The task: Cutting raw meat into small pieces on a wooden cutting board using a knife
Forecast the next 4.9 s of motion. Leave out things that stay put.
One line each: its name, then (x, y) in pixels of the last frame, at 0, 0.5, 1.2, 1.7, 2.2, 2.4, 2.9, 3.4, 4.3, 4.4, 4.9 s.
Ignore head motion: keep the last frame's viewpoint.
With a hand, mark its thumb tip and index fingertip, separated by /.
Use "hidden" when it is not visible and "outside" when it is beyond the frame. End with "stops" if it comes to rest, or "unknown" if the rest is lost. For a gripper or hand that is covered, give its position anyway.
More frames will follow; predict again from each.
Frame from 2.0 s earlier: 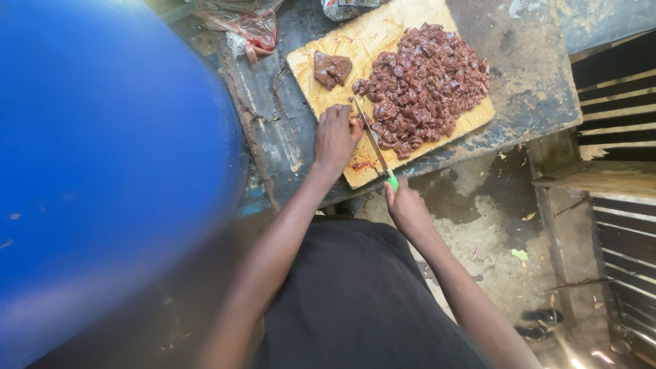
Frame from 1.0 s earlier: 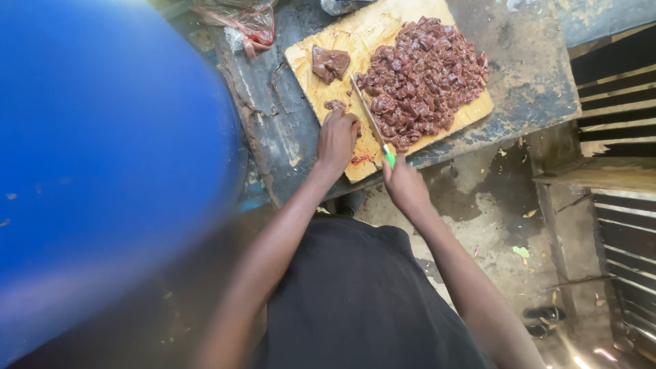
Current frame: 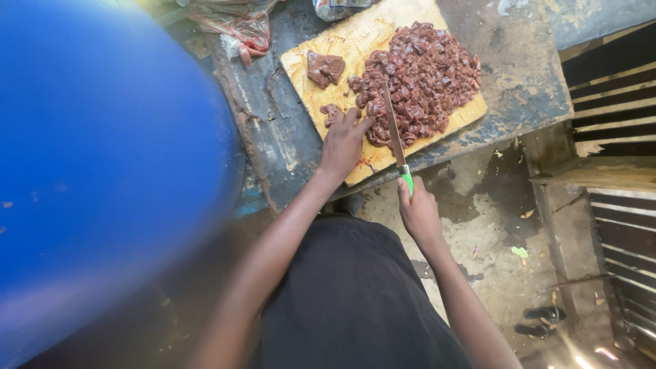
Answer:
green-handled knife: (397, 144) (388, 160) (377, 179) (407, 153) (357, 155) (369, 162) (361, 148) (349, 147) (371, 137) (386, 129) (364, 151)
small piece of raw meat: (330, 112) (330, 112) (330, 112) (330, 112) (330, 112) (330, 112) (336, 119) (336, 124) hidden hidden hidden
small strip of raw meat: (360, 121) (358, 150) (361, 158) hidden hidden hidden hidden hidden hidden hidden hidden
left hand: (360, 132)/(370, 126) (357, 158)/(351, 149) (354, 156)/(353, 157) (360, 149)/(367, 124) (320, 77)/(331, 53) (327, 75)/(340, 78) (332, 126)/(329, 125) (334, 131)/(333, 131) (336, 129)/(338, 127) (341, 113)/(347, 103) (346, 76)/(344, 73)
right hand: (400, 181)/(404, 192) (392, 195)/(402, 205) (389, 212)/(400, 219) (409, 190)/(415, 198) (368, 183)/(372, 190) (382, 192)/(389, 205) (368, 179)/(375, 190) (355, 182)/(366, 189) (379, 175)/(391, 182) (386, 168)/(393, 179) (365, 185)/(371, 197)

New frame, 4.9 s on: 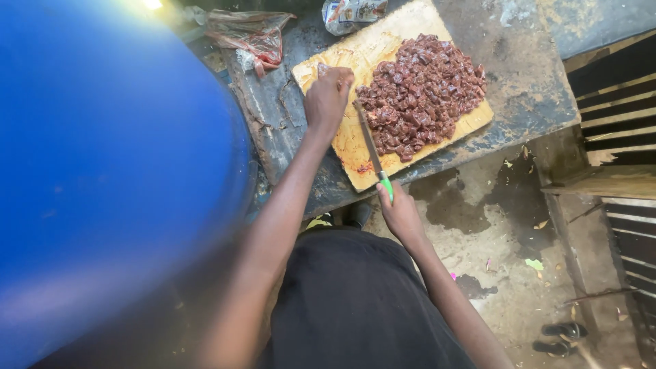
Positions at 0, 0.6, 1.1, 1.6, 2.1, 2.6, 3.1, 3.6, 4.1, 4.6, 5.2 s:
green-handled knife: (373, 153) (381, 135) (366, 129) (375, 161) (365, 136) (375, 129) (369, 151) (357, 138) (366, 148) (380, 156) (363, 146)
large chunk of raw meat: (334, 79) (354, 125) (352, 129) (356, 130) (338, 102) (346, 124) (346, 126) (349, 129) (347, 132) (332, 128) (349, 134)
left hand: (355, 81)/(354, 78) (350, 129)/(349, 121) (347, 125)/(351, 121) (347, 128)/(346, 125) (333, 104)/(330, 102) (345, 122)/(339, 123) (344, 129)/(338, 111) (341, 124)/(334, 112) (341, 129)/(333, 111) (327, 126)/(317, 107) (350, 141)/(348, 132)
right hand: (374, 186)/(381, 197) (384, 168)/(389, 183) (368, 162)/(377, 175) (380, 192)/(391, 199) (370, 171)/(381, 175) (376, 163)/(386, 172) (375, 181)/(380, 192) (364, 171)/(375, 178) (375, 181)/(389, 188) (388, 192)/(402, 197) (368, 176)/(376, 188)

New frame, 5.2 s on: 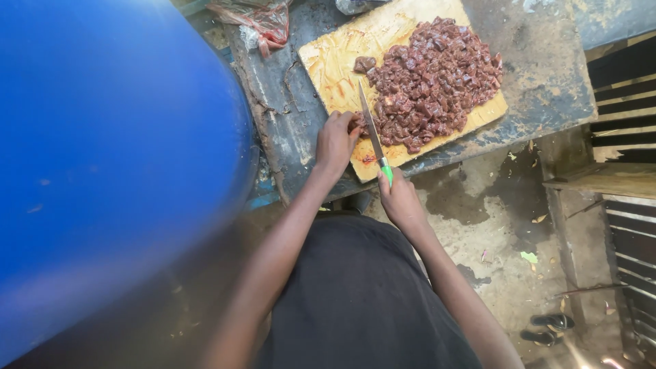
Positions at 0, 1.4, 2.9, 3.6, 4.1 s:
green-handled knife: (375, 139) (376, 127) (380, 145) (382, 128) (366, 137)
left hand: (361, 133)/(360, 124) (358, 128)/(357, 120) (371, 132)/(367, 129) (360, 116)/(355, 114) (355, 134)/(350, 129)
right hand: (380, 172)/(386, 184) (382, 163)/(396, 170) (385, 180)/(397, 185) (387, 163)/(393, 173) (376, 174)/(385, 181)

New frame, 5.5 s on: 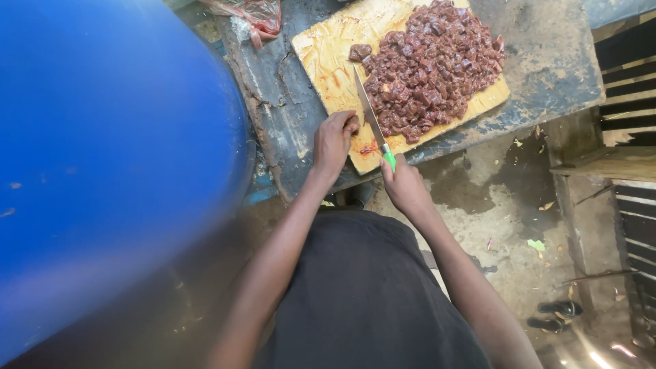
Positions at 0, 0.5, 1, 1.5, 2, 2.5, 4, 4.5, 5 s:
green-handled knife: (375, 126) (360, 137) (361, 133) (371, 144) (390, 159) (392, 158) (367, 145) (384, 138) (400, 178)
large chunk of raw meat: (352, 125) (348, 129) (352, 129) (354, 126) (354, 131) (366, 126) (360, 133) (361, 128) (353, 138)
left hand: (353, 129)/(357, 119) (350, 134)/(350, 132) (354, 134)/(353, 133) (361, 133)/(356, 123) (355, 136)/(352, 136) (372, 135)/(363, 123) (358, 140)/(357, 138) (365, 131)/(362, 134) (361, 106)/(360, 98)
right hand: (381, 161)/(391, 171) (373, 171)/(381, 179) (370, 171)/(380, 174) (380, 181)/(390, 186) (400, 196)/(411, 204) (401, 195)/(411, 205) (376, 181)/(387, 187) (392, 172)/(403, 177) (409, 215)/(419, 226)

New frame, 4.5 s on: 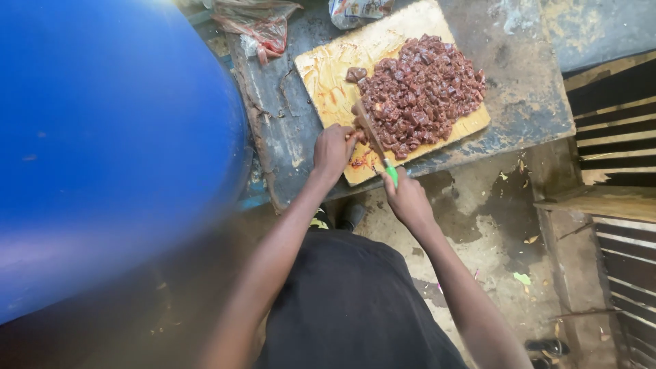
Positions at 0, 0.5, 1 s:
green-handled knife: (376, 145) (389, 183) (394, 145)
large chunk of raw meat: (356, 135) (348, 147) (348, 128)
left hand: (359, 138)/(356, 141) (357, 117)/(356, 110) (357, 134)/(355, 128)
right hand: (382, 176)/(392, 183) (397, 217)/(406, 230) (402, 178)/(411, 189)

